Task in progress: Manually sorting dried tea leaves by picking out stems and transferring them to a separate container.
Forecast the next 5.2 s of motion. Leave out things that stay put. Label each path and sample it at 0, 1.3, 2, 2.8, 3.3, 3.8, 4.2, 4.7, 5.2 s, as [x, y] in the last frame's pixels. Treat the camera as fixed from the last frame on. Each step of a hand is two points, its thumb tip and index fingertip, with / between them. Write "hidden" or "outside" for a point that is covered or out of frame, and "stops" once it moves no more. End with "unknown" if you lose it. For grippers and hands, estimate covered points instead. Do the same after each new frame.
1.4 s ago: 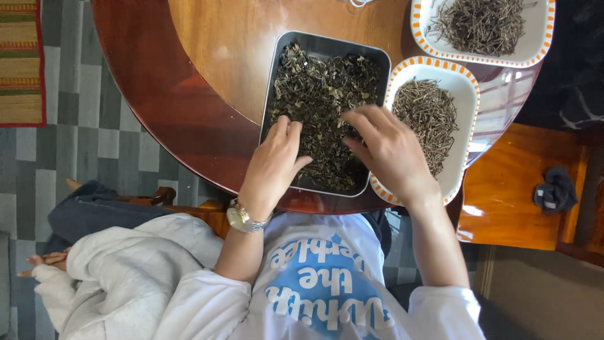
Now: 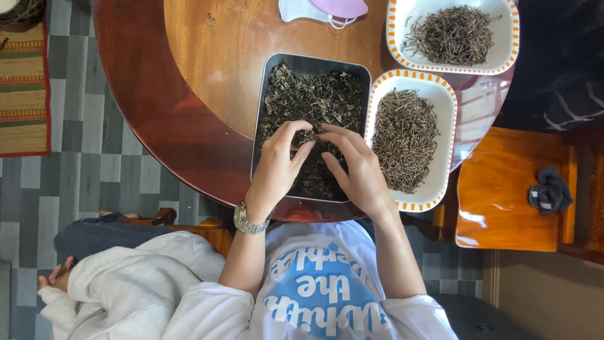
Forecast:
left hand: [311, 141]/[310, 126] [317, 152]/[323, 123] [312, 145]/[310, 133] [312, 149]/[313, 115] [313, 152]/[314, 125] [306, 146]/[302, 137] [306, 145]/[299, 133] [299, 146]/[298, 132] [296, 146]/[296, 139]
right hand: [324, 151]/[319, 135] [321, 139]/[325, 135] [330, 153]/[332, 142] [325, 157]/[314, 129] [330, 157]/[324, 140] [319, 134]/[321, 129] [317, 133]/[317, 125] [330, 136]/[322, 129] [329, 146]/[331, 144]

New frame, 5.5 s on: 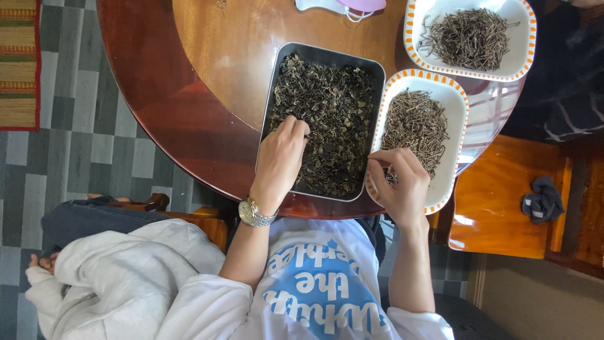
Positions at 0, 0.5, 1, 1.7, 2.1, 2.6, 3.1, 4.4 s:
thin brown tea stem: hidden hidden hidden [334, 145] [335, 147] [342, 149] [362, 155] hidden
left hand: [303, 140]/[306, 136] [304, 137]/[302, 139] [306, 140]/[303, 140] [330, 149]/[328, 147] [330, 152]/[330, 148] [342, 155]/[342, 148] [326, 145]/[328, 147] [328, 139]/[328, 138]
right hand: [372, 159]/[370, 156] [368, 160]/[367, 157] [368, 160]/[366, 157] [343, 145]/[338, 142] [341, 148]/[339, 148] [346, 152]/[345, 150] [366, 155]/[365, 154] [395, 164]/[399, 168]

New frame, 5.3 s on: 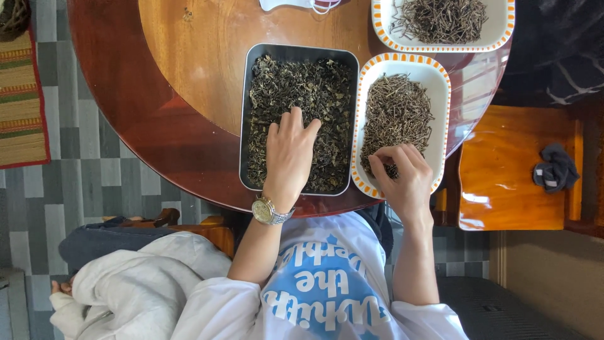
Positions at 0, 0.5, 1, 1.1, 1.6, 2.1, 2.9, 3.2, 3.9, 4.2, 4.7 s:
left hand: [309, 135]/[315, 129] [309, 134]/[317, 129] [334, 145]/[334, 150] [353, 157]/[352, 159] [371, 166]/[369, 165] [341, 165]/[339, 148] [300, 152]/[302, 143] [287, 140]/[284, 137] [295, 144]/[289, 139] stops
right hand: [373, 155]/[377, 157] [373, 154]/[378, 155] [373, 156]/[377, 158] [374, 158]/[375, 161] [376, 159]/[378, 161] [387, 151]/[386, 156] [376, 153]/[378, 156] [374, 153]/[377, 154] [324, 133]/[324, 125] stops

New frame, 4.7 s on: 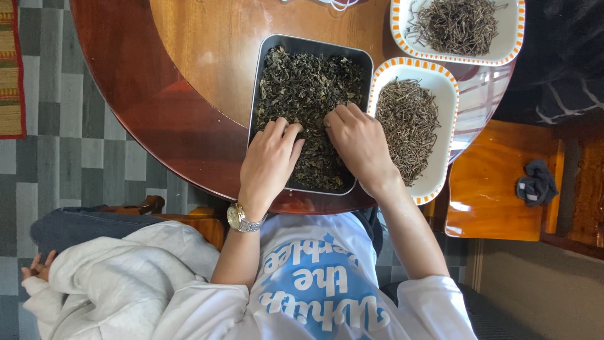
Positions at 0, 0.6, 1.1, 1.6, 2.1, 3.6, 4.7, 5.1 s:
right hand: [332, 128]/[332, 126] [307, 123]/[309, 128] [313, 123]/[311, 128] [320, 125]/[316, 130] [318, 128]/[312, 127] [329, 159]/[300, 98] [332, 90]/[330, 85] [307, 114]/[301, 110]

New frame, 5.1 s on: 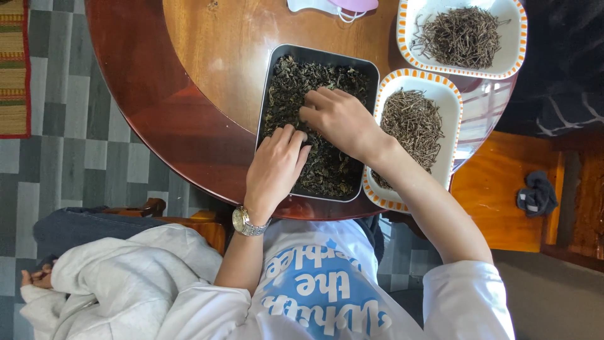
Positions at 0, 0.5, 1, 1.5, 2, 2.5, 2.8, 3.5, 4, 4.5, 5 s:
thin brown tea stem: hidden hidden hidden hidden hidden hidden hidden [378, 149] [413, 165] [415, 167] hidden
left hand: [309, 146]/[304, 141] [310, 147]/[305, 142] [310, 147]/[305, 143] [311, 146]/[305, 143] [312, 146]/[306, 145] [312, 147]/[306, 144] [312, 147]/[306, 144] [311, 148]/[306, 143] [311, 148]/[305, 145] [324, 158]/[305, 144] [307, 152]/[311, 142]
right hand: [314, 121]/[308, 118] [310, 116]/[307, 114] [322, 121]/[323, 119] [316, 116]/[314, 119] [320, 104]/[320, 101] [331, 127]/[332, 125] [331, 126]/[335, 127] [379, 149]/[382, 151] [415, 164]/[418, 165] [424, 162]/[415, 162] [349, 191]/[340, 155]

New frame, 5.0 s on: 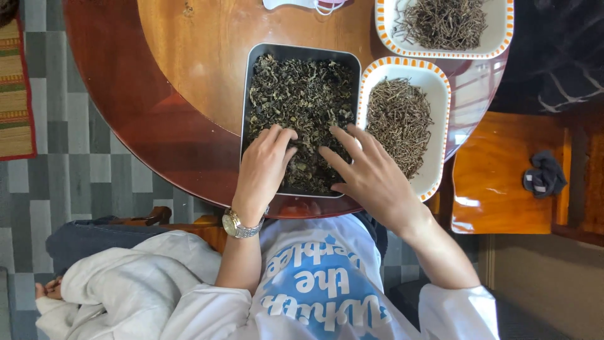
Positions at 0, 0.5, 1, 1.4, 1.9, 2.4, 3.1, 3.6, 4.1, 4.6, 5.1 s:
left hand: [294, 150]/[296, 140] [298, 143]/[290, 124] [307, 160]/[287, 115] [293, 144]/[284, 115] [295, 144]/[282, 113] [296, 143]/[286, 116] [296, 144]/[285, 112] [287, 169]/[294, 120] [303, 169]/[294, 119] [302, 151]/[300, 142] [302, 156]/[300, 155]
right hand: [338, 186]/[324, 151] [323, 163]/[295, 123] [312, 134]/[290, 95] [304, 170]/[284, 113] [317, 138]/[286, 113] [310, 146]/[275, 82] [298, 150]/[288, 118] [286, 197]/[287, 157] [332, 167]/[329, 156] [360, 166]/[366, 172] [312, 161]/[315, 155]

